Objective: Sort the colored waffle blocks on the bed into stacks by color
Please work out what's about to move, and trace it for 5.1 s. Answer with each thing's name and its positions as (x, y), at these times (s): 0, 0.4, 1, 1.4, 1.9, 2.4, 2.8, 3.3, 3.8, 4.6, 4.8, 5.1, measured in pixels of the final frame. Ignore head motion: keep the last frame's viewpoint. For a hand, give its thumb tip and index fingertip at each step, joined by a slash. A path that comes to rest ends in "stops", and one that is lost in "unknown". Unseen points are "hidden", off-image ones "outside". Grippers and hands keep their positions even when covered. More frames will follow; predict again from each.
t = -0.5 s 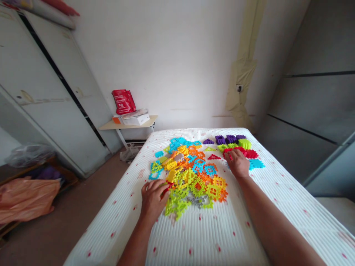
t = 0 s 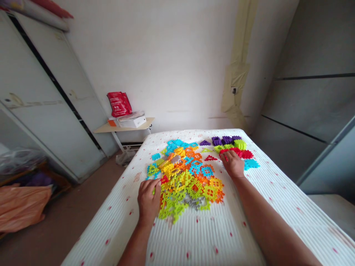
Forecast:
red triangular waffle block: (165, 180) (177, 169) (186, 172) (208, 157) (209, 158) hidden hidden hidden hidden hidden hidden (214, 158)
left hand: (160, 184)/(162, 180) (173, 170)/(173, 167) (182, 172)/(181, 168) (182, 173)/(180, 170) (182, 174)/(181, 172) (181, 175)/(181, 172) (180, 175)/(180, 172) (180, 175)/(181, 173) (171, 174)/(173, 171) (152, 172)/(154, 169) (152, 170)/(155, 167) (166, 174)/(171, 172)
right hand: (223, 154)/(223, 157) (203, 164)/(202, 163) (196, 171)/(195, 176) (216, 158)/(213, 160) (216, 158)/(213, 159) (208, 159)/(204, 158) (207, 160)/(204, 160) (211, 159)/(205, 156) (208, 157)/(201, 153) (202, 159)/(198, 158) (198, 160)/(194, 159) (188, 165)/(182, 163)

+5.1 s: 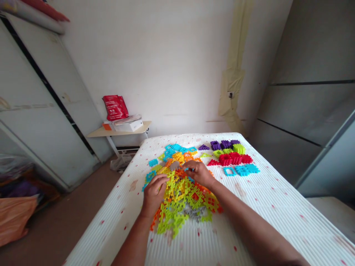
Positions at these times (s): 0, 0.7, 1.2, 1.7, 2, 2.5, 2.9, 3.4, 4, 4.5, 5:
solid green square waffle block: hidden hidden hidden (156, 168) (156, 168) (156, 168) (156, 168) (158, 168) (176, 155) (179, 158) (184, 163)
left hand: (164, 182)/(170, 180) (172, 185)/(173, 184) (171, 184)/(173, 181) (169, 183)/(170, 182) (168, 183)/(170, 182) (159, 181)/(161, 180) (148, 168)/(147, 166) (160, 168)/(157, 165) (172, 159)/(173, 155) (175, 162)/(177, 156) (182, 168)/(177, 158)
right hand: (187, 172)/(181, 170) (183, 178)/(176, 170) (189, 170)/(183, 161) (206, 155)/(201, 151) (206, 156)/(202, 153) (208, 156)/(203, 154) (208, 155)/(202, 153) (194, 173)/(190, 168) (185, 165)/(183, 153) (184, 167)/(182, 153) (189, 170)/(184, 157)

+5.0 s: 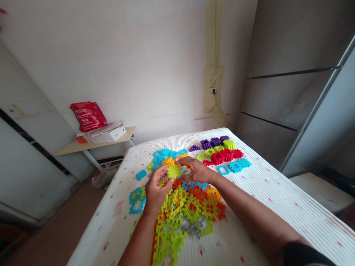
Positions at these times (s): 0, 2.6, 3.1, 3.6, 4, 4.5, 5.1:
solid green square waffle block: (174, 171) (228, 142) stops
green triangular waffle block: (150, 167) (150, 167) (150, 165) (152, 163) (168, 173) (173, 185) (198, 155)
left hand: (173, 178)/(166, 167) (148, 167)/(145, 167) (149, 168)/(147, 166) (149, 164)/(150, 160) (165, 174)/(162, 173) (173, 183)/(171, 182) (145, 189)/(144, 185)
right hand: (182, 179)/(174, 165) (215, 179)/(208, 180) (211, 187)/(214, 192) unknown

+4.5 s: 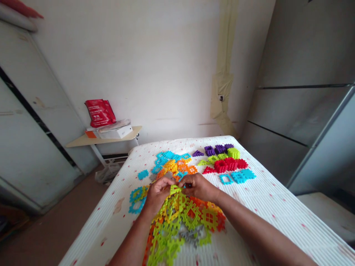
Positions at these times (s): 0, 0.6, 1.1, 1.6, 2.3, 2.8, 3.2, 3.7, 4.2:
green triangular waffle block: (175, 189) (201, 161) stops
blue open-frame square waffle block: (137, 195) (137, 195) (137, 195) (137, 195) (138, 195) (140, 195) (132, 192) (148, 192) (155, 192)
left hand: (175, 186)/(173, 185) (147, 189)/(146, 186) (148, 190)/(147, 186) (139, 189)/(139, 186) (141, 199)/(143, 188) (144, 196)/(145, 189) (139, 190)/(140, 188) (153, 190)/(153, 187) (160, 190)/(159, 187)
right hand: (183, 192)/(178, 191) (207, 159)/(203, 159) (207, 161)/(203, 160) (204, 163)/(198, 162) (200, 167)/(193, 162) (198, 174)/(193, 169) (196, 174)/(191, 170) (169, 200)/(165, 181) (168, 199)/(162, 184)

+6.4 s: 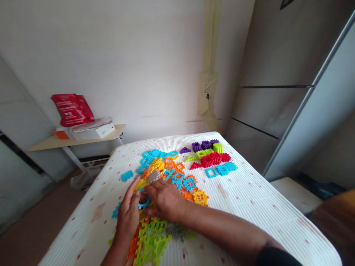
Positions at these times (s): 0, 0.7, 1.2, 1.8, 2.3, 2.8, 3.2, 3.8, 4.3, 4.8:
blue open-frame square waffle block: (144, 200) (189, 181) (211, 171) stops
blue four-pane square waffle block: (189, 183) (189, 183) (189, 183) (189, 183) (189, 183) (189, 182) (200, 177) (204, 181) (203, 182) (223, 167)
left hand: (137, 190)/(139, 178) (120, 190)/(120, 179) (120, 190)/(119, 179) (120, 190)/(119, 179) (124, 190)/(122, 180) stops
right hand: (143, 213)/(145, 195) (184, 188)/(184, 173) (211, 174)/(214, 173) (208, 175)/(212, 173) (191, 183)/(192, 178) (186, 185)/(191, 183) (205, 172)/(203, 175) (203, 185)/(208, 179) (203, 185)/(208, 180) (224, 169)/(227, 166)

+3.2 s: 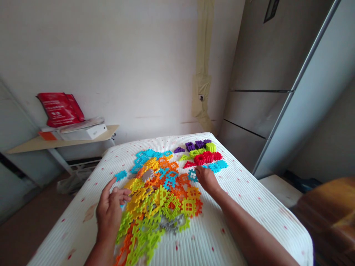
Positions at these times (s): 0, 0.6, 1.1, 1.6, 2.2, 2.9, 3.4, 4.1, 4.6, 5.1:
blue four-pane square waffle block: (192, 175) (196, 179) (196, 179) (215, 164) (213, 167) stops
solid blue square waffle block: (120, 175) (120, 175) (120, 175) (120, 175) (120, 175) (120, 175) (120, 176) (152, 183) (170, 185) (223, 161)
left hand: (118, 187)/(116, 178) (118, 187)/(116, 178) (118, 187)/(115, 179) (118, 188)/(115, 179) (117, 188)/(115, 180) (103, 193)/(106, 188) (119, 183)/(123, 176) (149, 185)/(146, 181) (163, 188)/(160, 183) (150, 187)/(146, 181)
right hand: (198, 170)/(196, 173) (195, 182)/(201, 177) (196, 182)/(200, 177) (215, 166)/(218, 164) (213, 168)/(216, 168) (202, 168)/(202, 167) (194, 175)/(194, 177) (176, 190)/(175, 178) (170, 194)/(170, 177) (226, 163)/(227, 159)

